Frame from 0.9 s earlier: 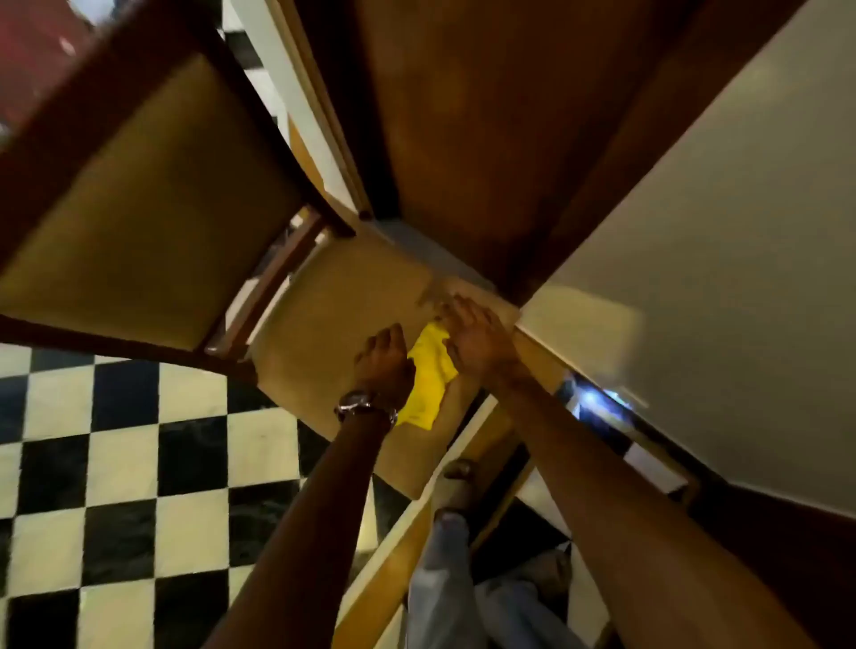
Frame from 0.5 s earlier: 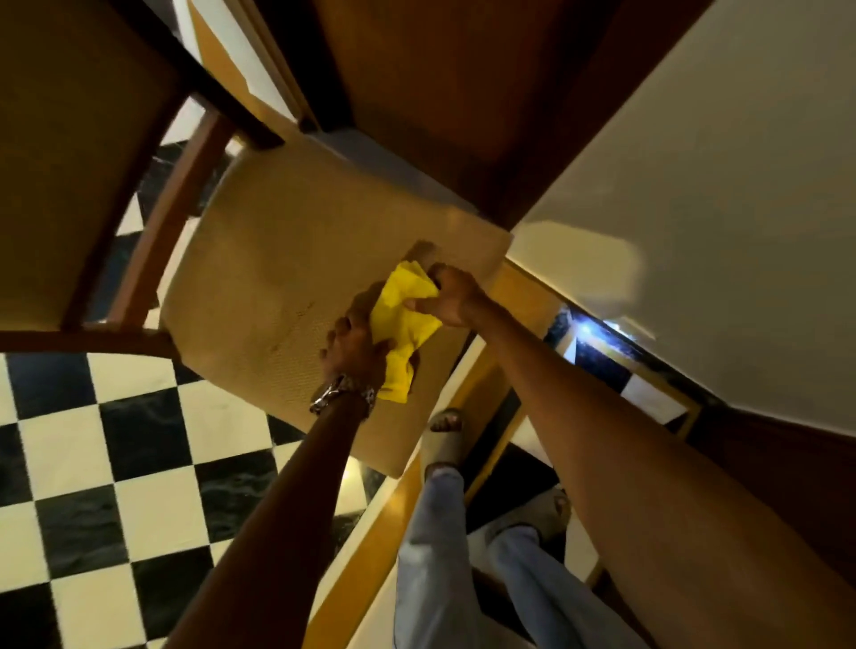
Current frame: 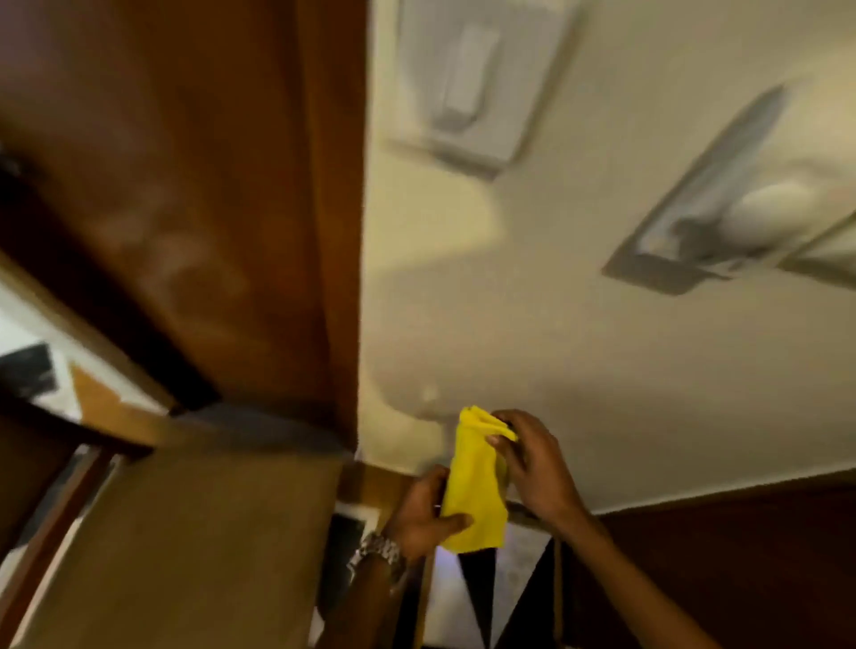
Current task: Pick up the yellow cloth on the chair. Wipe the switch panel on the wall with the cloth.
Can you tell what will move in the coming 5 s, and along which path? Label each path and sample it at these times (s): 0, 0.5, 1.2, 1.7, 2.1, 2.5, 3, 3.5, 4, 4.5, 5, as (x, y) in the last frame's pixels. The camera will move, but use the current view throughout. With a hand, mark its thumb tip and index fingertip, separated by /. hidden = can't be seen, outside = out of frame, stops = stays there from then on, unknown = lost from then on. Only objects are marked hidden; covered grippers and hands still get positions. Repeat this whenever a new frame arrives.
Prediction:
yellow cloth: (476, 482) (844, 352) outside outside outside outside outside outside outside outside outside
left hand: (469, 530)/(455, 488) (791, 421)/(737, 380) unknown
right hand: (496, 433)/(493, 423) outside (799, 298)/(855, 258) (789, 300)/outside (821, 289)/outside (830, 292)/outside (816, 295)/outside (844, 289)/outside (785, 307)/(839, 259) (808, 296)/outside (780, 321)/outside

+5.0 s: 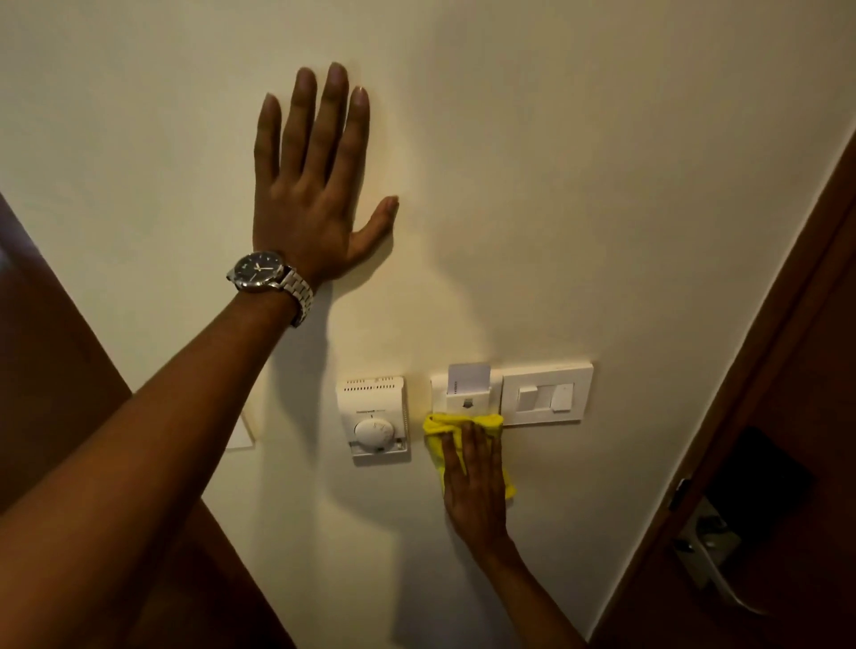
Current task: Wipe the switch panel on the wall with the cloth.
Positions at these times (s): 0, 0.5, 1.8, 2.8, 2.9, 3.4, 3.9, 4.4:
yellow cloth: (463, 448) (461, 429) (454, 436) (456, 438) (455, 432) (453, 427) (458, 440) (464, 477)
right hand: (453, 462)/(458, 425) (455, 445)/(453, 409) (450, 447)/(447, 413) (437, 458)/(450, 421) (432, 447)/(448, 413) (434, 445)/(451, 409) (455, 467)/(463, 428) (424, 514)/(453, 459)

